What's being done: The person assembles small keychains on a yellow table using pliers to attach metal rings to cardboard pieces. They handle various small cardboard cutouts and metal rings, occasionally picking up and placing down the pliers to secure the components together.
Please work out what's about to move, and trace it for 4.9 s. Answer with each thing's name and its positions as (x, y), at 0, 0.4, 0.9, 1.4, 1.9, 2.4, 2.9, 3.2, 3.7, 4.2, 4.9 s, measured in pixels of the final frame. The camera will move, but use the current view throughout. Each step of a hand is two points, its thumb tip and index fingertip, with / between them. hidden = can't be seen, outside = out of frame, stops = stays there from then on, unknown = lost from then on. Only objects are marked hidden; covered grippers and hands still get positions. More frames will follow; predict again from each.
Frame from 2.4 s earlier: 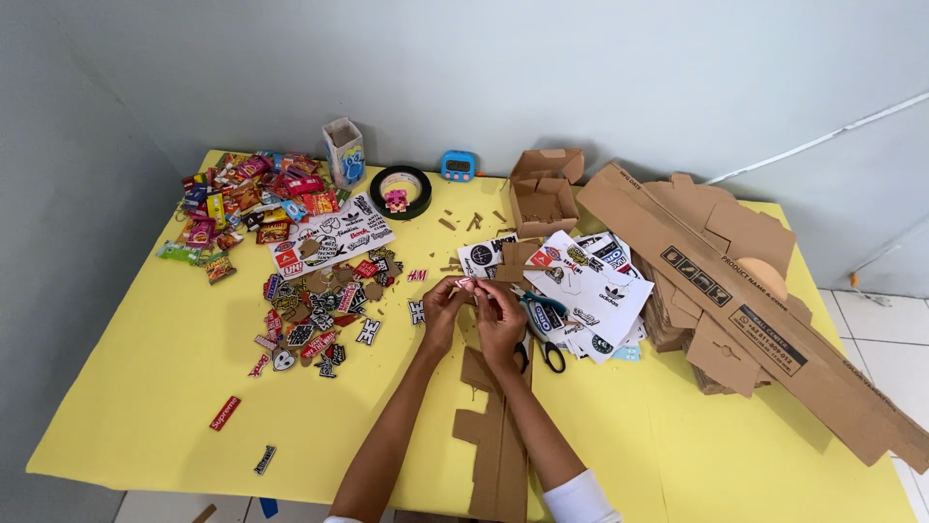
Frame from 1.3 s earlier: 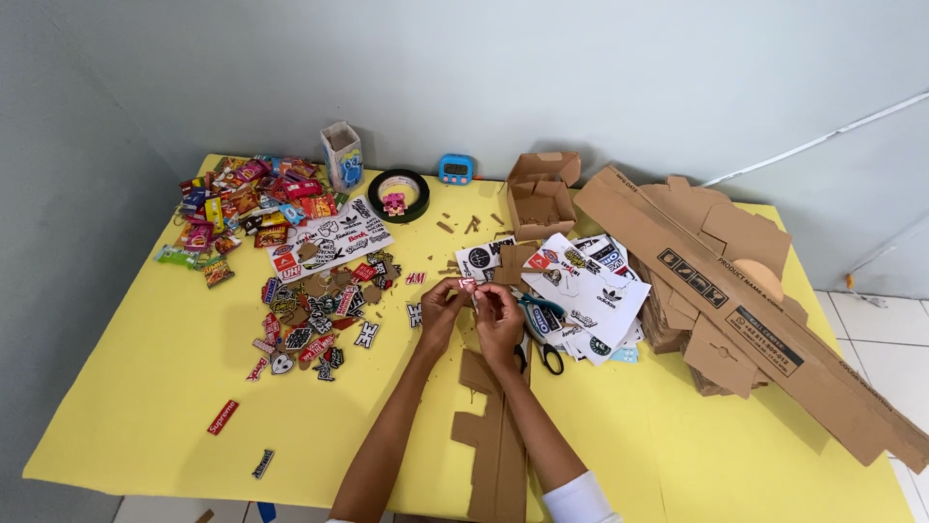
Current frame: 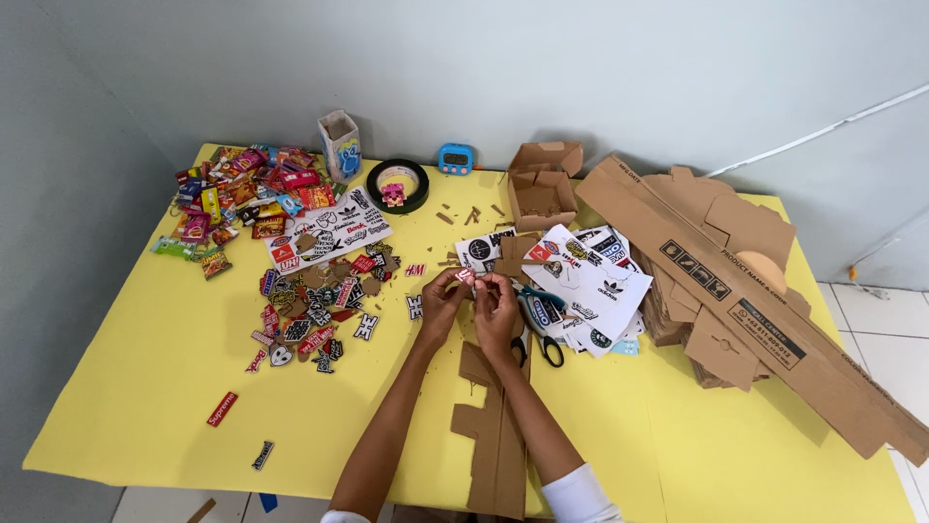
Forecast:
small red and white logo cutout: (466, 276) (465, 278) (467, 282) (444, 268) (448, 272) (450, 273) (470, 282) stops
left hand: (473, 277)/(473, 272) (475, 278)/(471, 277) (475, 283)/(468, 287) (446, 268)/(440, 274) (456, 268)/(448, 270) (458, 268)/(452, 271) (475, 280)/(471, 273) (477, 280)/(477, 272) (474, 279)/(474, 273) (471, 280)/(464, 272) (475, 282)/(467, 265)

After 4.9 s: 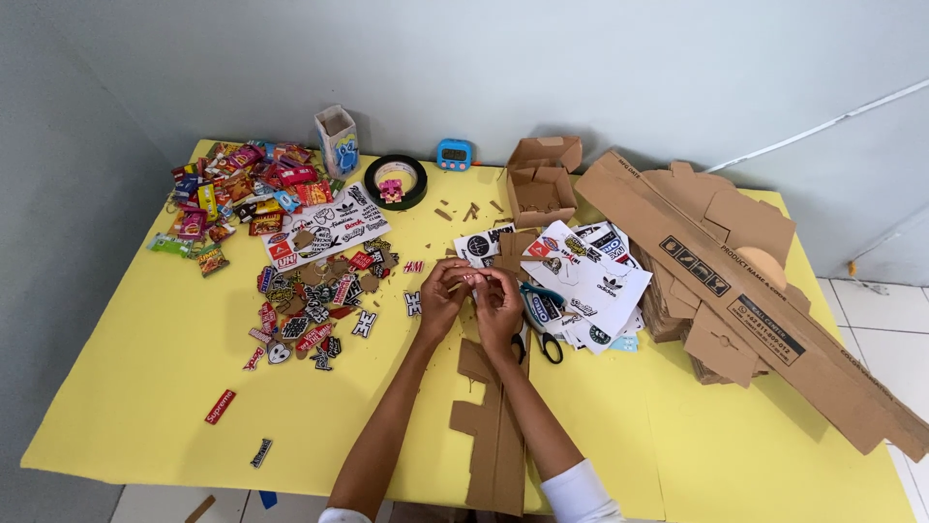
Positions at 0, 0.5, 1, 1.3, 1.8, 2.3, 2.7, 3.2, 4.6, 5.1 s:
small red and white logo cutout: (467, 279) (466, 277) (469, 278) (470, 277) (467, 277) (445, 265) (439, 263) (450, 268) (499, 298) (495, 292)
teal-handled pliers: (537, 299) (537, 299) (537, 299) (537, 299) (537, 299) (537, 299) (537, 299) (528, 292) (563, 288) (563, 288)
left hand: (473, 278)/(465, 261) (471, 278)/(457, 259) (474, 279)/(458, 261) (474, 280)/(458, 269) (474, 281)/(462, 276) (448, 263)/(432, 264) (444, 262)/(426, 263) (455, 266)/(443, 263) (504, 303)/(505, 302) (496, 294)/(499, 285)
right hand: (480, 275)/(479, 270) (480, 276)/(480, 276) (484, 274)/(483, 273) (484, 275)/(484, 272) (482, 277)/(482, 275) (463, 291)/(468, 291) (447, 297)/(451, 297) (517, 309)/(525, 270) (515, 292)/(517, 289) (504, 290)/(507, 289)

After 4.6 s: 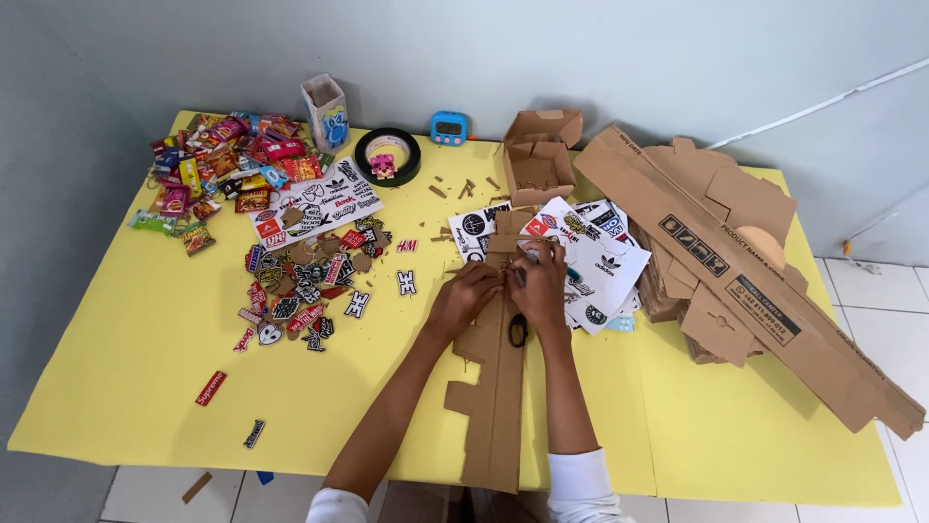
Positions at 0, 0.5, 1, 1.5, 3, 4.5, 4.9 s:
small red and white logo cutout: (495, 279) (491, 273) (486, 272) (480, 270) (474, 262) stops
left hand: (500, 284)/(502, 283) (493, 275)/(495, 266) (487, 272)/(491, 265) (485, 270)/(486, 265) (482, 266)/(483, 246) (483, 268)/(480, 260) (482, 266)/(480, 259)
right hand: (512, 273)/(514, 270) (501, 271)/(503, 270) (497, 268)/(498, 268) (494, 266)/(494, 265) (492, 269)/(492, 270) (490, 262)/(483, 268) (485, 263)/(480, 268)

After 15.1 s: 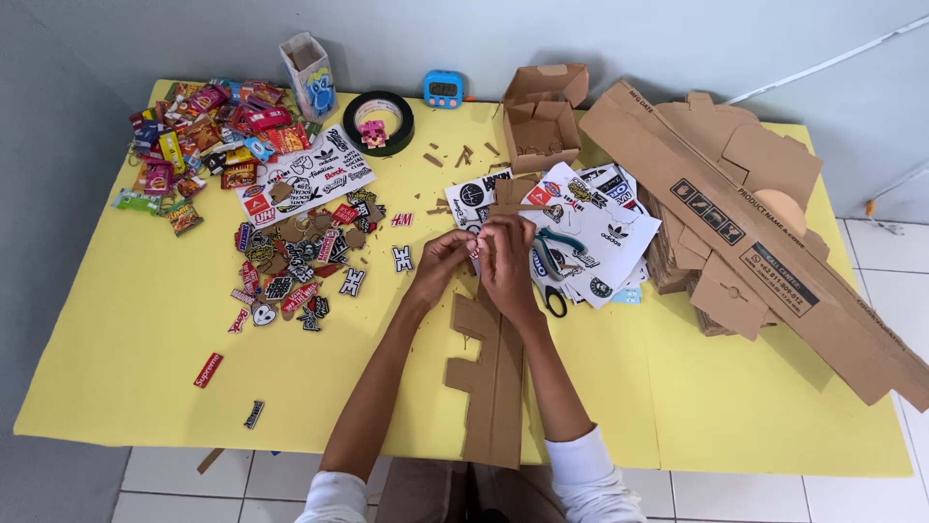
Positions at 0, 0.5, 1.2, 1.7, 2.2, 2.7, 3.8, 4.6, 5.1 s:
small red and white logo cutout: (473, 250) (468, 250) (472, 245) (477, 249) (479, 248) (477, 249) (450, 232) stops
teal-handled pliers: (553, 244) (553, 244) (553, 244) (553, 244) (553, 244) (553, 244) (551, 242) (482, 244) (481, 245)
left hand: (476, 243)/(481, 241) (468, 240)/(472, 238) (472, 242)/(468, 236) (475, 245)/(474, 240) (476, 245)/(476, 238) (476, 245)/(478, 240) (460, 231)/(460, 225) (454, 232)/(461, 229) (452, 232)/(458, 229)
right hand: (480, 239)/(479, 239) (476, 240)/(473, 240) (475, 241)/(479, 239) (480, 239)/(481, 237) (487, 235)/(480, 236) (485, 236)/(482, 233) (539, 250)/(558, 238) (478, 259)/(485, 229) (477, 257)/(483, 229)

